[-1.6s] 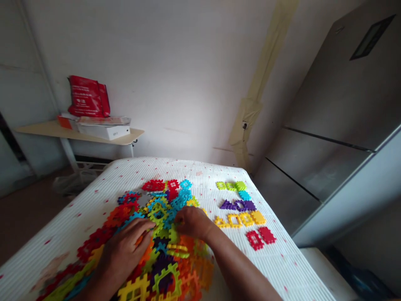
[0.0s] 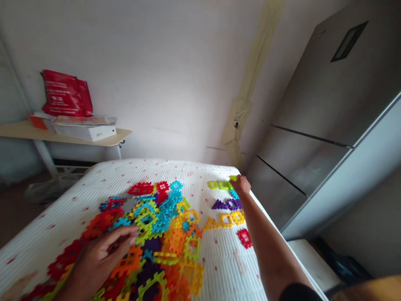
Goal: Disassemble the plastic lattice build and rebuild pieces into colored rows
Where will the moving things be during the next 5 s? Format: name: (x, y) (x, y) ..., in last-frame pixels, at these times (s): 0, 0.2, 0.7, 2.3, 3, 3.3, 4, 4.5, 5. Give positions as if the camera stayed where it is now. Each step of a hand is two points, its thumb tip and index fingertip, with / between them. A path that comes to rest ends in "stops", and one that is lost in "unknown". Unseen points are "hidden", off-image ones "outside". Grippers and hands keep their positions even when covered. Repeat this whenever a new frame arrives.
lime green tile with round opening: (166, 258) (166, 258) (166, 258) (166, 258) (166, 258) (165, 256) (164, 251) (149, 236) (144, 235)
left hand: (136, 237)/(139, 233) (137, 236)/(138, 234) (136, 237)/(138, 235) (148, 271)/(161, 267) unknown

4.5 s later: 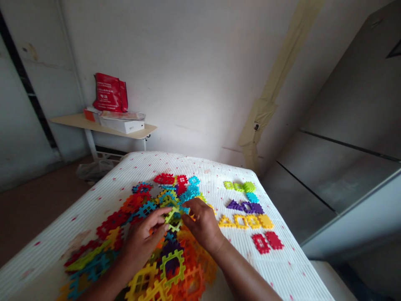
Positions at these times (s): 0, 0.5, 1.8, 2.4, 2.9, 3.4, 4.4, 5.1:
lime green tile with round opening: (174, 220) (170, 218) (238, 179) (241, 183) stops
lime green square frame tile: (208, 239) (208, 239) (208, 239) (208, 239) (208, 239) (208, 239) (232, 185) (236, 184)
left hand: (167, 223)/(171, 210) (166, 219)/(167, 208) (169, 220)/(167, 216) (167, 221)/(166, 219) (168, 220)/(166, 218) (170, 220)/(168, 220) stops
right hand: (184, 216)/(181, 208) (173, 229)/(169, 207) (236, 183)/(239, 177) (235, 188)/(239, 184) (236, 188)/(239, 184) (214, 241)/(211, 228) (235, 195)/(235, 185) unknown

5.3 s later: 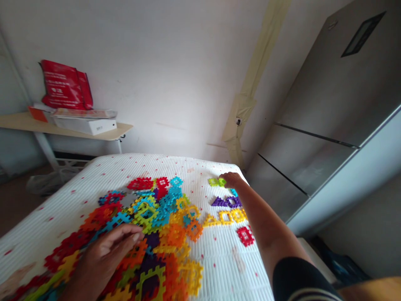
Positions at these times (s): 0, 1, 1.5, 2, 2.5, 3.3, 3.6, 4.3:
lime green triangle tile: (184, 199) (184, 199) (184, 199) (167, 200) (134, 232) (138, 220) (137, 221) (199, 182)
left hand: (142, 235)/(142, 234) (143, 234)/(143, 236) (143, 235)/(143, 236) (142, 234)/(142, 227) (132, 228)/(134, 225) (133, 229)/(129, 231) (135, 229)/(132, 228) (135, 229)/(133, 216)
right hand: (227, 186)/(219, 179) (199, 199)/(192, 198) (185, 204)/(185, 196) (172, 200)/(169, 199) (144, 227)/(130, 235) (150, 221)/(143, 210) (139, 231)/(135, 220) (204, 185)/(199, 179)

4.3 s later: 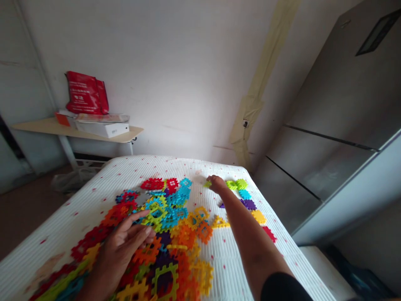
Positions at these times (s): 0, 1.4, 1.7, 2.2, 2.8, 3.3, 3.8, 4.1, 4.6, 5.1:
lime green open lattice tile: (155, 212) (155, 212) (155, 212) (155, 212) (155, 212) (155, 212) (158, 209) (155, 216) (162, 225) (161, 231)
left hand: (151, 226)/(147, 214) (152, 227)/(152, 216) (152, 229)/(153, 219) (154, 229)/(154, 220) (149, 226)/(151, 219) (150, 213)/(155, 209) (145, 222)/(154, 223) (154, 224)/(154, 225) (168, 233)/(166, 208) (157, 223)/(154, 224)
right hand: (213, 187)/(207, 181) (200, 246)/(199, 252) (201, 244)/(199, 249) (201, 243)/(197, 247) (200, 244)/(198, 250) stops

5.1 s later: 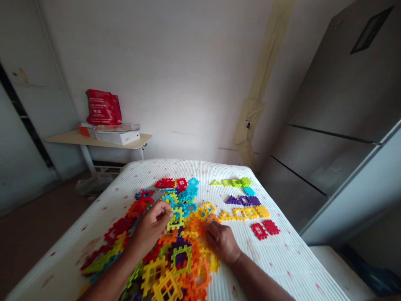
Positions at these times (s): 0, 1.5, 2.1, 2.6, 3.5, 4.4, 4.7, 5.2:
lime green open lattice tile: (175, 219) (214, 187) (235, 181) (235, 181) hidden (233, 181) stops
left hand: (172, 212)/(170, 213) (176, 211)/(167, 198) (175, 210)/(167, 199) (174, 210)/(167, 200) (164, 207)/(162, 196) (157, 227)/(168, 226) (163, 218)/(167, 215) (164, 215)/(163, 211)
right hand: (209, 233)/(208, 239) (213, 198)/(216, 190) (236, 183)/(240, 183) (237, 183)/(240, 183) (226, 184)/(226, 183) (205, 229)/(203, 234) (201, 232)/(200, 235) (204, 229)/(200, 232)

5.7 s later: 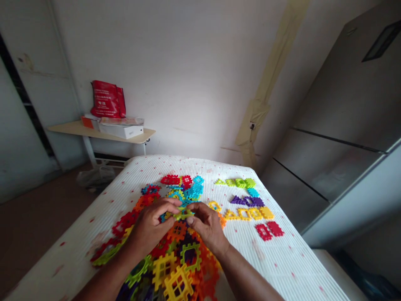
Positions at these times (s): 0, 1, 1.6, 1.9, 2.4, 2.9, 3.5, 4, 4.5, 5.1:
lime green open lattice tile: (184, 215) (187, 217) (190, 211) (190, 212) (188, 213) (232, 183) (240, 180) stops
left hand: (174, 216)/(178, 216) (182, 213)/(181, 208) (183, 213)/(180, 215) (183, 213)/(179, 214) (182, 211)/(178, 213) (179, 208)/(177, 210) (179, 208)/(176, 211) (178, 209)/(176, 212) (180, 211)/(177, 215) (181, 215)/(179, 219)
right hand: (189, 219)/(188, 211) (187, 227)/(191, 208) (187, 226)/(193, 201) (187, 225)/(193, 203) (187, 226)/(190, 207) (231, 189)/(232, 184) (240, 184)/(242, 183) (241, 184)/(241, 184) (220, 191)/(216, 189) (199, 199)/(195, 193)

